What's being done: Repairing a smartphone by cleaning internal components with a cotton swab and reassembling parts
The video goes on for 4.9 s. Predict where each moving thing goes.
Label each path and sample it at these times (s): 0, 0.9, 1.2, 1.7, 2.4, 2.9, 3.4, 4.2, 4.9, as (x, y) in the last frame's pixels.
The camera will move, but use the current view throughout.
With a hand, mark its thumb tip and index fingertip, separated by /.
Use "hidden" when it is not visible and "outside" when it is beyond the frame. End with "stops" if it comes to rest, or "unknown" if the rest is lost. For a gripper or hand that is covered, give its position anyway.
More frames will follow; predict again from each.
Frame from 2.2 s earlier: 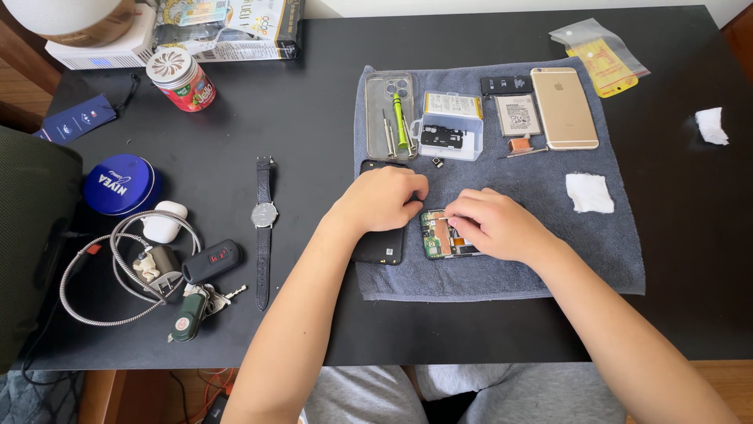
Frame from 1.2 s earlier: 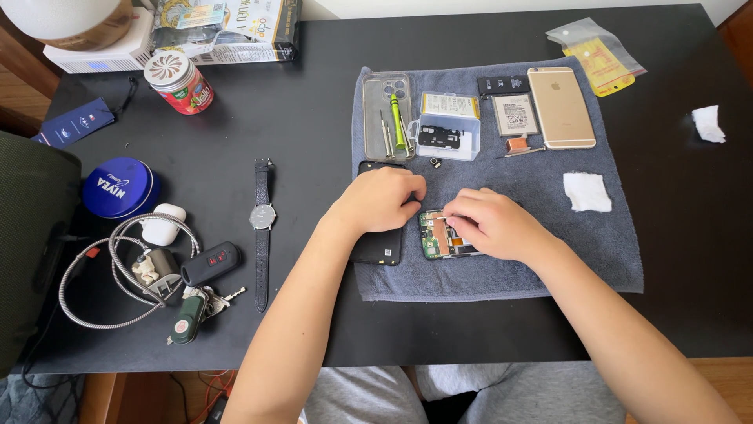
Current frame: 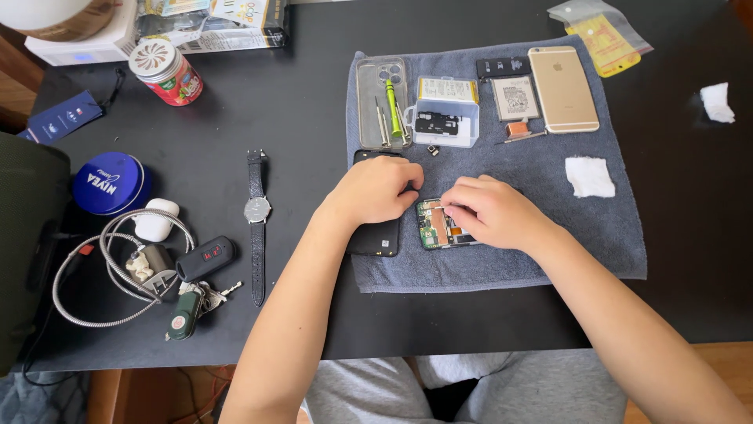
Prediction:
thin silver screwdriver: (441, 207) (441, 208) (441, 206) (444, 203) (448, 210) (470, 192) (496, 156) (490, 171) (480, 184)
right hand: (448, 208)/(448, 211) (447, 207)/(448, 213) (447, 207)/(450, 211) (450, 203)/(448, 206) (453, 207)/(455, 214) (465, 187)/(459, 193) (494, 155)/(484, 155) (500, 166)/(496, 167) (490, 180)/(483, 183)

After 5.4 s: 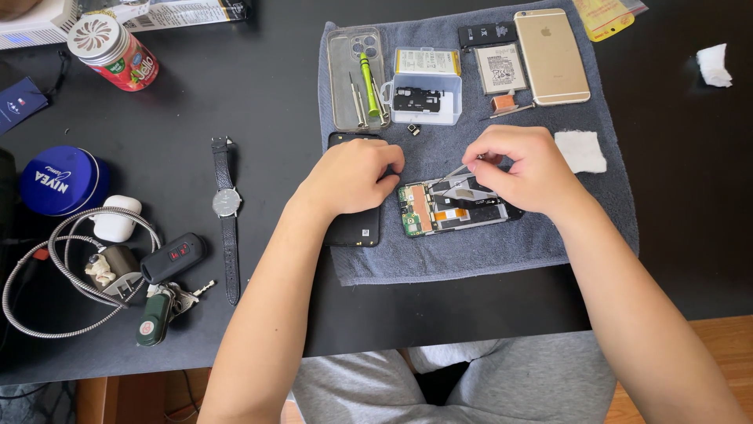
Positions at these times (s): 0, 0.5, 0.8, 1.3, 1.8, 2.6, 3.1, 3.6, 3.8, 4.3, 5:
thin silver screwdriver: (464, 166) (463, 167) (464, 167) (464, 166) (465, 165) (464, 166) (465, 168) (439, 174) (438, 179) (441, 186) (441, 189)
right hand: (472, 163)/(467, 167) (472, 164)/(467, 168) (472, 162)/(468, 167) (471, 163)/(467, 169) (472, 162)/(468, 168) (473, 163)/(468, 168) (474, 161)/(467, 167) (458, 165)/(440, 171) (455, 168)/(439, 175) (458, 171)/(447, 183) (457, 172)/(446, 186)

